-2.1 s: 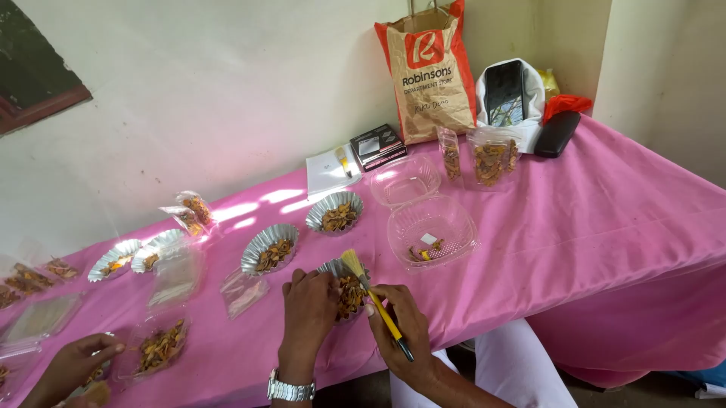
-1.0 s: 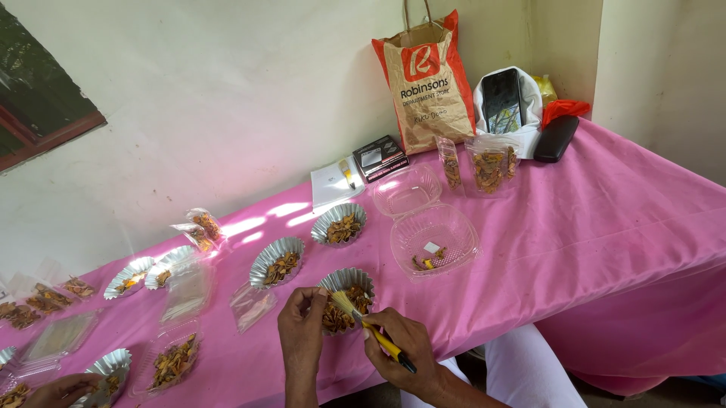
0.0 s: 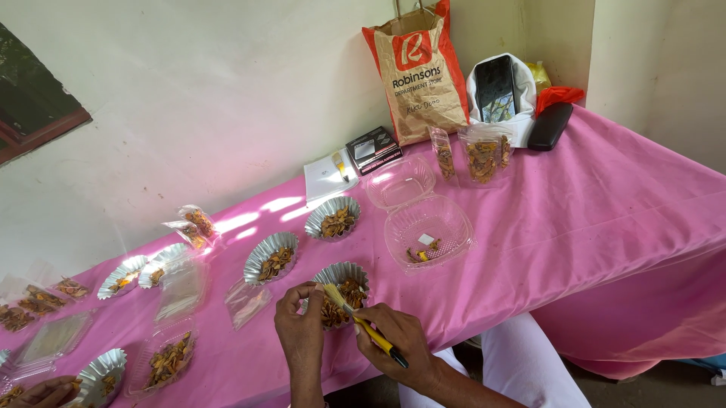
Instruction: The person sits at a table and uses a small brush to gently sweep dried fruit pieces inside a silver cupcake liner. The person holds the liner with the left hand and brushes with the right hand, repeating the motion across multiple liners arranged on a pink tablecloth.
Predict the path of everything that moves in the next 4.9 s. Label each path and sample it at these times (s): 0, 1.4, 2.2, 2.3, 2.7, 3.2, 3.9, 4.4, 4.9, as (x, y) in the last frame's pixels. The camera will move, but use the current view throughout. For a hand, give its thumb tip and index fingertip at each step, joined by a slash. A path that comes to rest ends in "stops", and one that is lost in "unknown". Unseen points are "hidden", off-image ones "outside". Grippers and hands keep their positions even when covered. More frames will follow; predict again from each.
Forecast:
small dried fruit piece: (320, 288) (323, 296) (318, 301) stops
left hand: (318, 291)/(323, 291) (320, 302)/(323, 294) (312, 309)/(312, 303) (310, 306)/(310, 303) (314, 310)/(314, 302) (320, 307)/(318, 301) (316, 308)/(312, 304) (318, 312)/(312, 304) (321, 313)/(314, 302)

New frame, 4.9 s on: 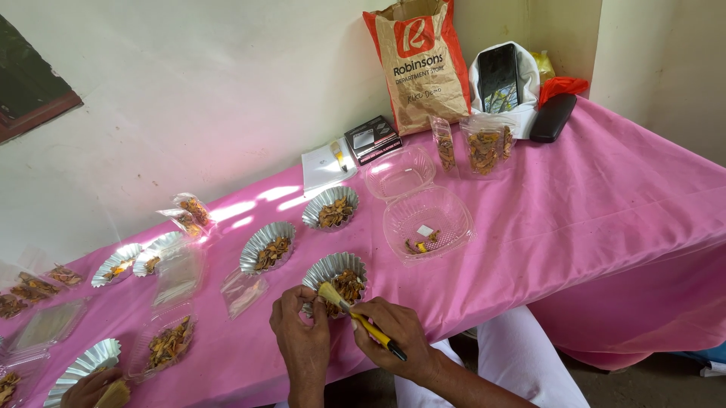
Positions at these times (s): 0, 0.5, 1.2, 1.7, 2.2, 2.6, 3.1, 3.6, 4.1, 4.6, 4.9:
yellow-handled brush with black tip: (362, 322) (363, 310) (370, 317) (370, 309) (370, 312) (371, 314) (369, 313) (370, 302) stops
small dried fruit piece: (319, 295) (326, 264) hidden hidden hidden hidden hidden hidden hidden hidden hidden
left hand: (320, 304)/(313, 293) (325, 272)/(325, 262) (393, 219)/(397, 214) outside/(51, 406) (60, 387)/(63, 382) (139, 345)/(151, 335) (91, 374)/(106, 362) (319, 308)/(310, 309) (320, 294)/(325, 291) (316, 286)/(319, 285) (316, 286)/(318, 286)
right hand: (354, 321)/(351, 311) (357, 314)/(355, 299) (360, 314)/(357, 304) (362, 314)/(359, 298) (365, 317)/(361, 302) (365, 316)/(363, 302) (362, 315)/(360, 301) (363, 308)/(362, 291) stops

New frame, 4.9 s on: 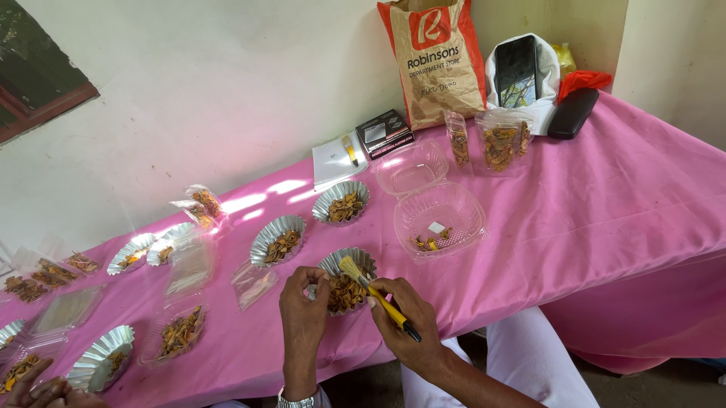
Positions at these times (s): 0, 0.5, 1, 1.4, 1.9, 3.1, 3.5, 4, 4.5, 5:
yellow-handled brush with black tip: (379, 298) (379, 297) (381, 299) (381, 299) (373, 305) (371, 303) (368, 311) stops
left hand: (325, 278)/(327, 278) (336, 290)/(340, 285) (342, 298)/(347, 297) (332, 280)/(334, 280) (324, 280)/(329, 285) (319, 286)/(319, 283) (317, 289)/(322, 285) (322, 291)/(324, 284) (329, 288)/(330, 284) (314, 290)/(317, 289)
right hand: (372, 301)/(371, 285) (374, 301)/(373, 285) (374, 301)/(372, 285) (374, 301)/(373, 286) (366, 310)/(363, 293) (368, 309)/(364, 291) (363, 314)/(359, 299) (364, 313)/(360, 299) (365, 312)/(362, 296) (361, 316)/(357, 303)

